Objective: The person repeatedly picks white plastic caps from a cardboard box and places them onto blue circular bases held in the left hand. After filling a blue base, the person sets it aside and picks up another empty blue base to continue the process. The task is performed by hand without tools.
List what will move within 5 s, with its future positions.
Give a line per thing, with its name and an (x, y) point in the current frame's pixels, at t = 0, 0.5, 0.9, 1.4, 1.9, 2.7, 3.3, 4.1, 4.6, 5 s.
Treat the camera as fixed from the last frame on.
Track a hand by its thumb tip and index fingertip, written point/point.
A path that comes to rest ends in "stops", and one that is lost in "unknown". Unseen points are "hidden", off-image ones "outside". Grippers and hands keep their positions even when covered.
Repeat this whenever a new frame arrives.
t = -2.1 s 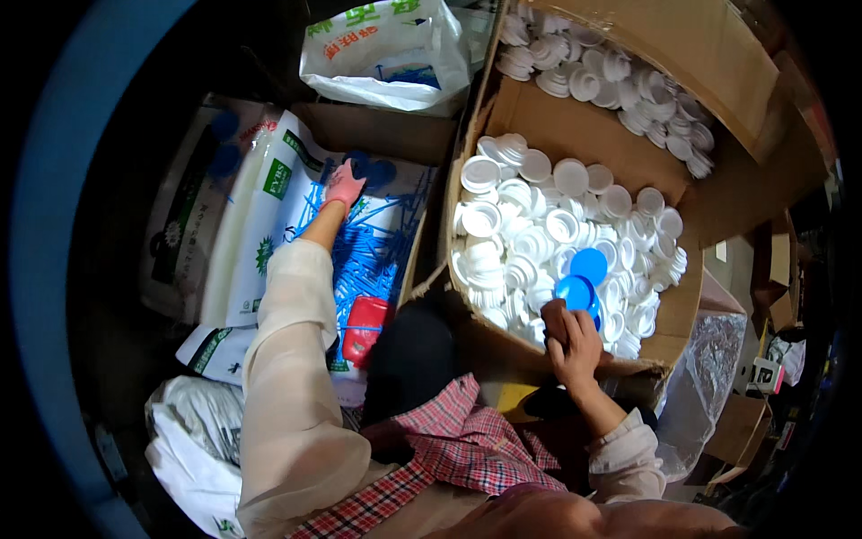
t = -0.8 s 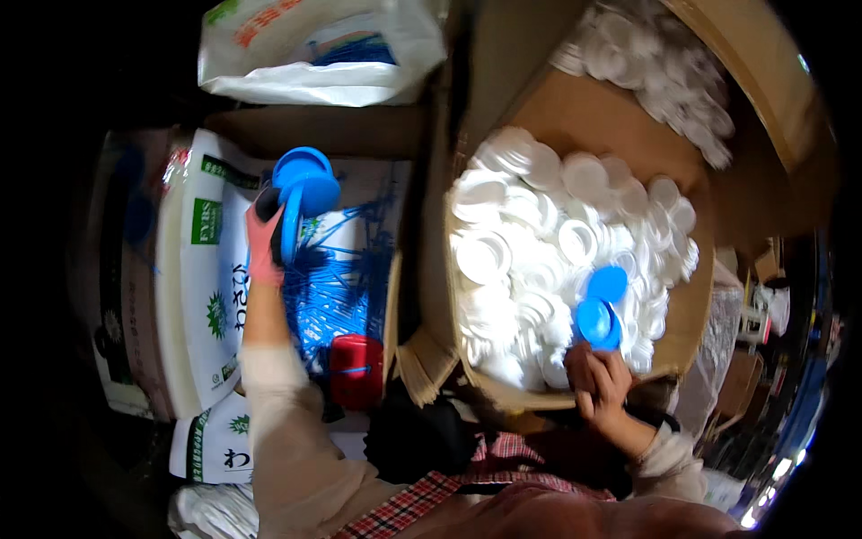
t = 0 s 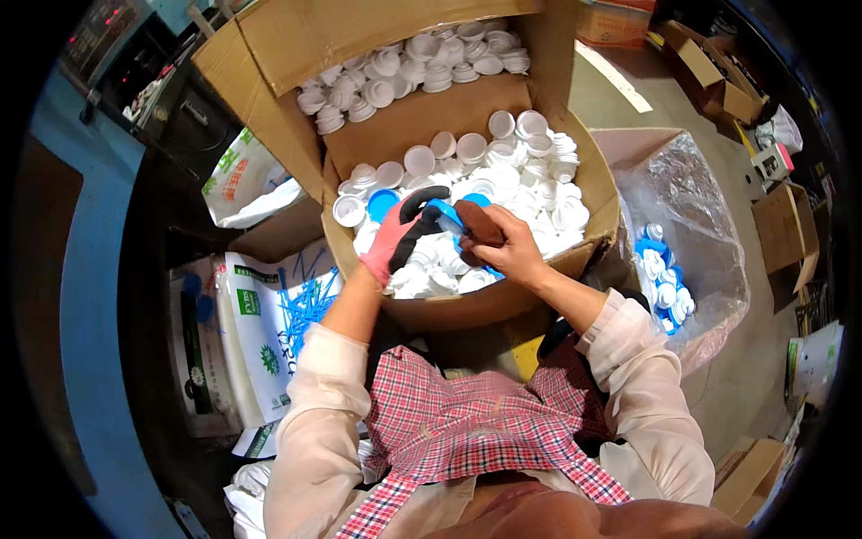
brown cloth: (477, 225) (465, 217) (483, 240) (481, 224) (449, 242) (492, 236) (460, 224) (473, 218) (479, 257) (480, 264)
blue round lid: (446, 213) (477, 201) (477, 207) (549, 213) stops
blue round lid: (389, 250) (392, 243) (392, 243) (399, 238) (447, 221) (464, 234) hidden hidden hidden hidden
blue round lid: (384, 206) (384, 206) (384, 206) (384, 206) (384, 206) (412, 215) (434, 221) (461, 226) (454, 230) (454, 230)
left hand: (432, 210)/(444, 202) (482, 233)/(481, 200) (465, 213)/(474, 195) (393, 232)/(378, 219) (405, 197)/(458, 198) (392, 201)/(394, 179) (419, 208)/(432, 195) (465, 217)/(470, 206) (292, 231)/(275, 224) (194, 308)/(184, 307)
right hand: (476, 247)/(476, 218) (479, 237)/(472, 211) (480, 243)/(485, 235) (495, 246)/(490, 223) (460, 265)/(445, 241) (495, 249)/(502, 234) (479, 247)/(467, 221) (474, 241)/(477, 218) (488, 273)/(481, 245) (490, 280)/(479, 256)

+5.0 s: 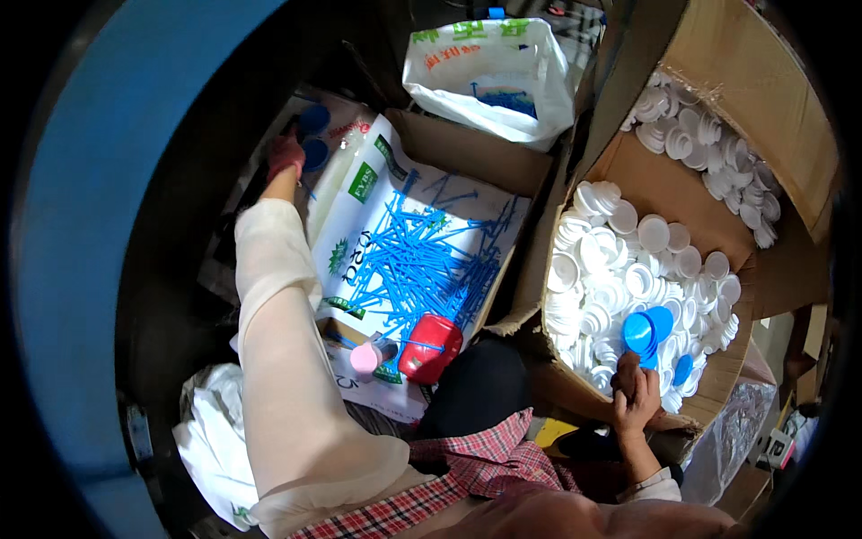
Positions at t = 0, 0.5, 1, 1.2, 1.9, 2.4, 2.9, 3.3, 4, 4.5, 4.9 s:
brown cloth: (626, 373) (627, 363) (673, 399) (705, 403) (716, 396) (696, 400) (732, 396) (702, 411) (688, 370) stops
blue round lid: (312, 155) (346, 154) (608, 303) (658, 335) (651, 355) (628, 319) stops
blue round lid: (314, 119) (351, 115) (651, 254) (651, 254) (651, 254) (634, 235) (693, 337) (683, 352) (648, 243) (681, 298) (702, 321)
left hand: (289, 141)/(279, 131) (324, 145)/(326, 128) (609, 277)/(616, 258) (663, 306)/(672, 320) (673, 316)/(684, 341) (626, 226)/(625, 199) (679, 323)/(692, 313) (671, 291)/(691, 333) (618, 192)/(648, 203) (649, 223)/(700, 259) (687, 263)/(712, 282)
right hand: (620, 392)/(633, 368) (622, 394)/(634, 370) (625, 385)/(648, 361) (649, 380)/(668, 361) (663, 369)/(684, 348) (643, 386)/(660, 371) (677, 376)/(698, 355) (649, 382)/(668, 362) (630, 297)/(647, 270) (691, 317)/(693, 309) (687, 314)/(689, 306)

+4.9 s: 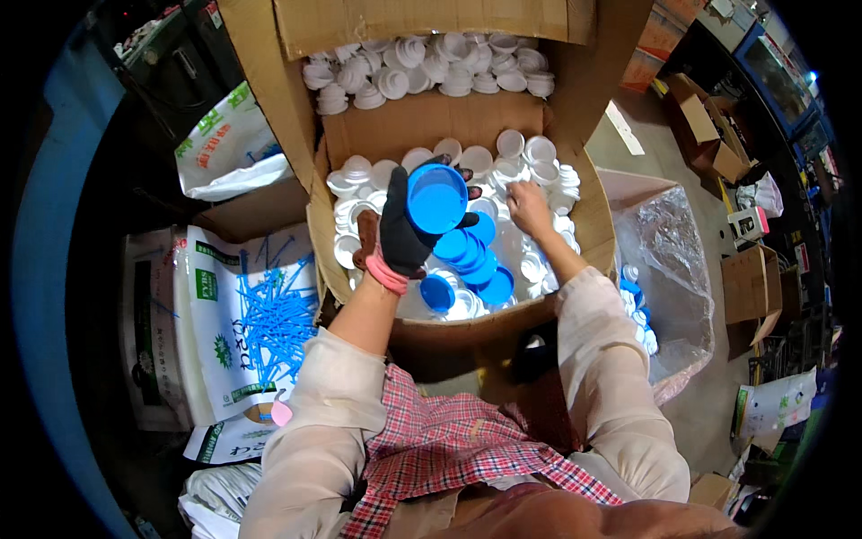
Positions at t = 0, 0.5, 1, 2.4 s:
blue round lid: (436, 198) (473, 221) (468, 216) (471, 226)
stack of white plastic caps: (509, 197) (519, 220) (523, 223) (492, 236)
left hand: (394, 169)/(451, 161) (425, 178)/(491, 186) (419, 176)/(481, 178) (471, 222)/(490, 197)
right hand: (511, 201)/(509, 194) (538, 221)/(528, 191) (553, 215)/(527, 195) (497, 268)/(505, 216)

